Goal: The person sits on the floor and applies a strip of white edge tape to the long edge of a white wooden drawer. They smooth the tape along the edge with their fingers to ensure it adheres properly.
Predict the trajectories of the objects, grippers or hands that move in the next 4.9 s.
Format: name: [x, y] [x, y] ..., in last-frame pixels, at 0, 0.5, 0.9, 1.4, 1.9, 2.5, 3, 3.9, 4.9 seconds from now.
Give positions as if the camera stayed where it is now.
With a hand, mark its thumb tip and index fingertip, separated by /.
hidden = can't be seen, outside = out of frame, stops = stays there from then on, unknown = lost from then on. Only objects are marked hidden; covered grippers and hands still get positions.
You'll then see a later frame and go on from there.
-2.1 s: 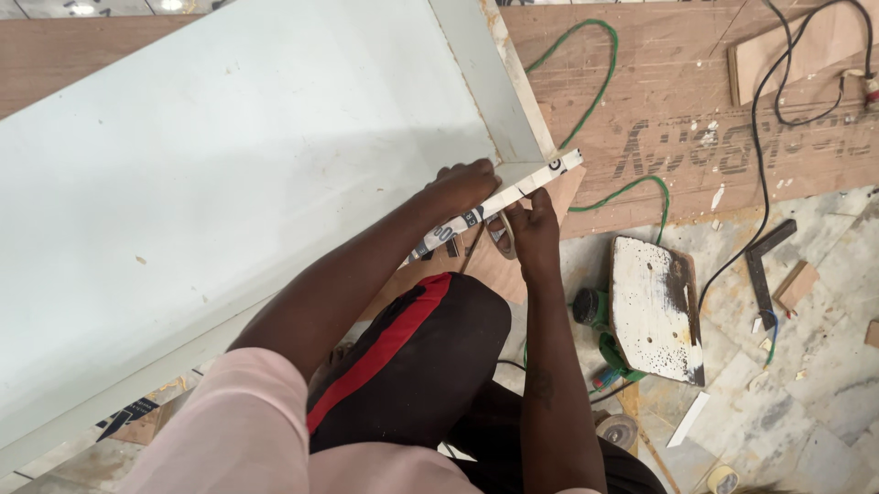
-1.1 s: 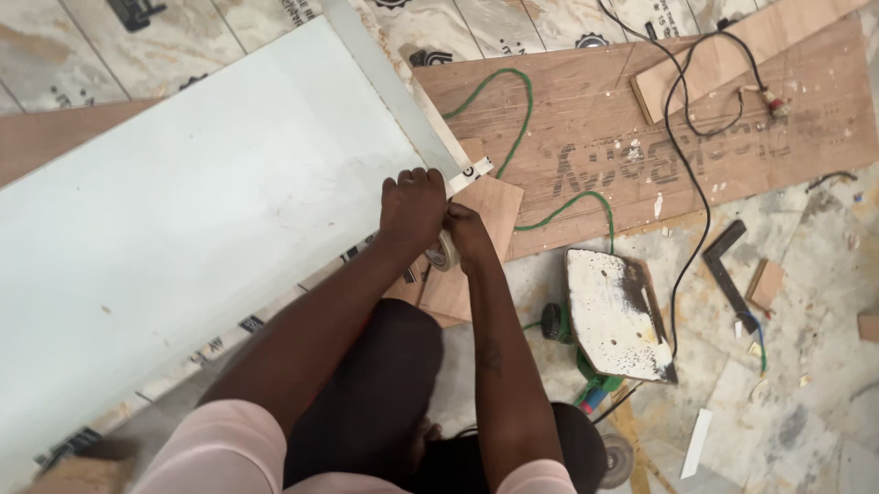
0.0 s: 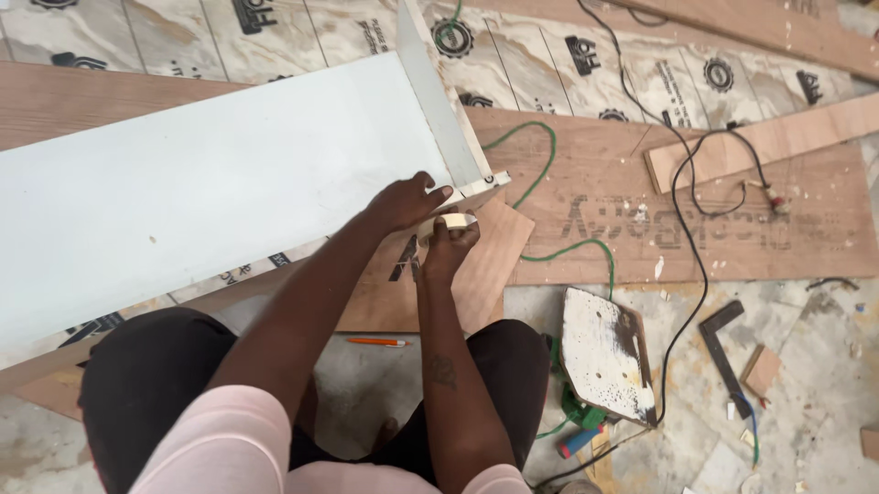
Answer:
roll of cream masking tape: [448, 225] [433, 249] [435, 255] [432, 269] [430, 278] [427, 281] [444, 270] [432, 255] [428, 259]
left hand: [450, 191]/[426, 185] [399, 196]/[382, 226] [407, 230]/[406, 214] [359, 258]/[368, 248] [407, 227]/[415, 220] [412, 217]/[409, 217] [449, 242]/[438, 236] [415, 188]/[407, 190] [416, 203]/[408, 205]
right hand: [440, 221]/[467, 211] [437, 239]/[455, 226] [428, 257]/[448, 234] [433, 272]/[442, 250] [435, 274]/[441, 255] [428, 287]/[433, 261] [436, 260]/[444, 221] [432, 225]/[431, 224] [428, 229]/[424, 230]

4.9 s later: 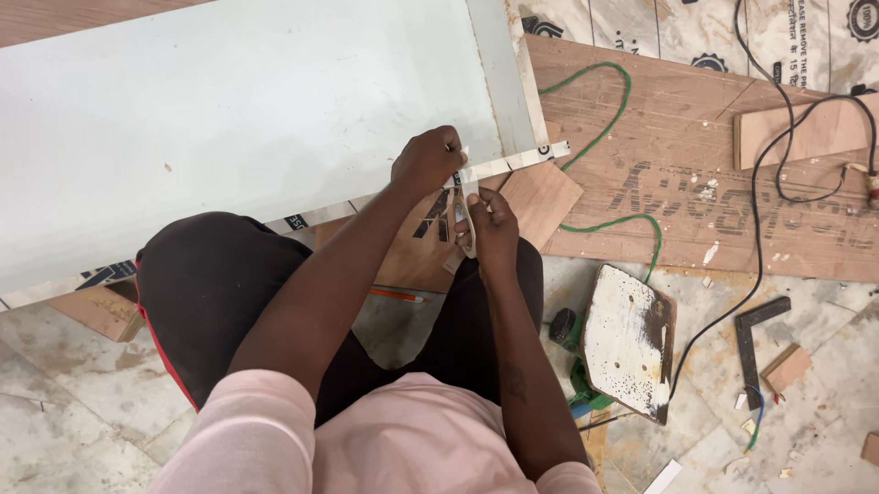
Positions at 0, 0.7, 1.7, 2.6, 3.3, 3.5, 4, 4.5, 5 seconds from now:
roll of cream masking tape: [466, 228] [464, 230] [449, 241] [453, 269] [441, 255] [438, 250] [440, 250] [438, 247] [430, 231]
left hand: [464, 159]/[454, 158] [482, 190]/[464, 177] [452, 201]/[460, 182] [460, 243]/[449, 231] [437, 164]/[426, 164] [434, 155]/[425, 155] [436, 153]/[425, 152] [434, 152]/[424, 151] [442, 171]/[422, 166]
right hand: [471, 196]/[467, 193] [471, 193]/[471, 194] [463, 202]/[449, 199] [440, 261]/[459, 225] [442, 228]/[449, 213] [439, 221]/[443, 204] [443, 217]/[440, 208] [443, 215]/[438, 209] [434, 200]/[432, 196]

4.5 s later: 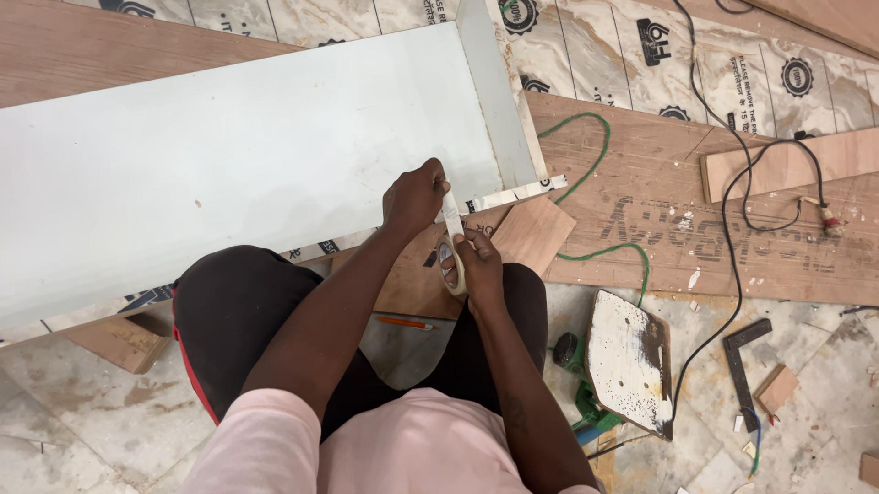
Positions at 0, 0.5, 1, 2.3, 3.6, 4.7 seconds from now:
roll of cream masking tape: [453, 266] [444, 254] [442, 260] [468, 278] [426, 279] [419, 271]
left hand: [447, 184]/[438, 184] [448, 206]/[429, 203] [450, 226]/[437, 210] [439, 238]/[442, 196] [429, 200]/[416, 201] [432, 220]/[413, 219]
right hand: [457, 236]/[451, 233] [447, 226]/[443, 225] [445, 229]/[443, 223] [463, 262]/[480, 247] [430, 253]/[427, 245] [419, 239]/[422, 240]

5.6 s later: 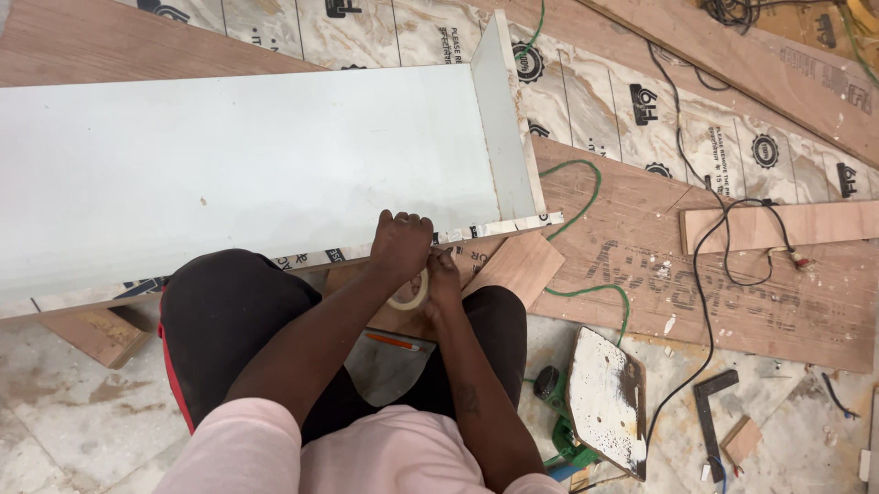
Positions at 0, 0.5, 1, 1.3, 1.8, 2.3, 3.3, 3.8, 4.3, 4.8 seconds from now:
roll of cream masking tape: [408, 288] [429, 292] [411, 308] [407, 298] [404, 298] [404, 297] [397, 292] [397, 294] [380, 294] [387, 290]
left hand: [416, 250]/[414, 239] [408, 250]/[423, 223] [422, 276]/[410, 269] [408, 235]/[399, 238] [403, 220]/[395, 221] [403, 220]/[396, 221] [405, 257]/[395, 241] [392, 270]/[391, 248] [392, 255]/[388, 243] [390, 252]/[389, 239]
right hand: [432, 253]/[418, 254] [446, 269]/[443, 265] [403, 293]/[419, 261] [413, 278]/[429, 260] [407, 271]/[405, 265] [406, 268]/[401, 268] [406, 259]/[401, 256] [406, 265]/[400, 260] [394, 260]/[385, 253] [398, 254]/[389, 248]

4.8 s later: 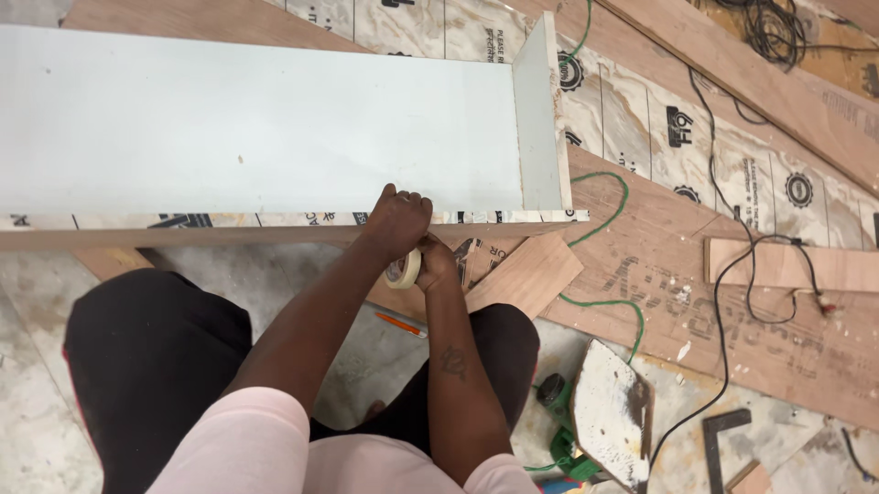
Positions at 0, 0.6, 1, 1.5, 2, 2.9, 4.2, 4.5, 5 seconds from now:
roll of cream masking tape: [402, 268] [402, 278] [445, 271] [464, 231] [463, 227] [461, 228] stops
left hand: [414, 225]/[414, 212] [424, 225]/[429, 214] [418, 234]/[417, 213] [349, 218]/[358, 214] [405, 214]/[409, 211] [390, 211]/[395, 207] [388, 209]/[395, 193] [348, 209]/[353, 191] [393, 210]/[393, 194]
right hand: [419, 234]/[411, 227] [417, 247]/[412, 248] [443, 255]/[468, 256] [436, 235]/[458, 213] [431, 234]/[455, 210] [430, 234]/[454, 209] stops

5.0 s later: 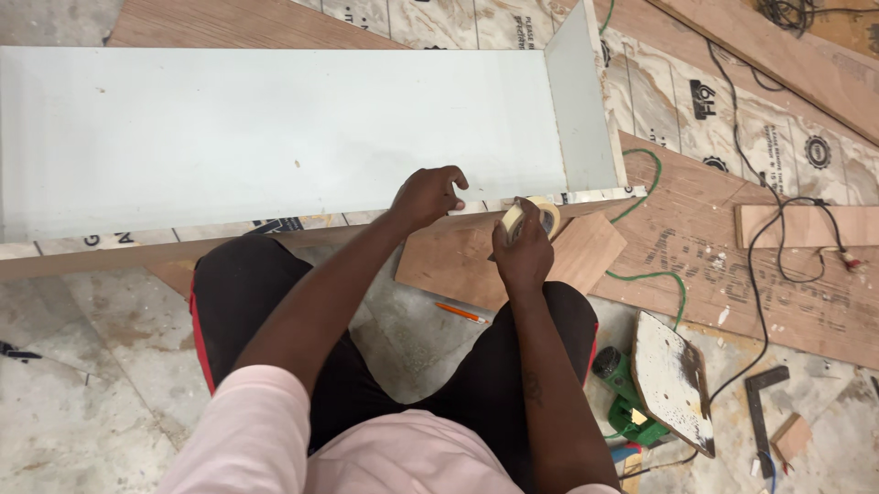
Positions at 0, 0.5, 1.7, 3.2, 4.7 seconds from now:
roll of cream masking tape: [529, 217] [534, 217] [469, 254] [469, 248] [455, 253]
left hand: [462, 206]/[459, 191] [299, 168]/[299, 158] [480, 211]/[471, 210] [478, 172]/[469, 179] [460, 218]/[456, 207]
right hand: [497, 223]/[522, 200] [503, 221]/[526, 197] [470, 244]/[500, 227] [476, 218]/[468, 220] [462, 223]/[457, 223]

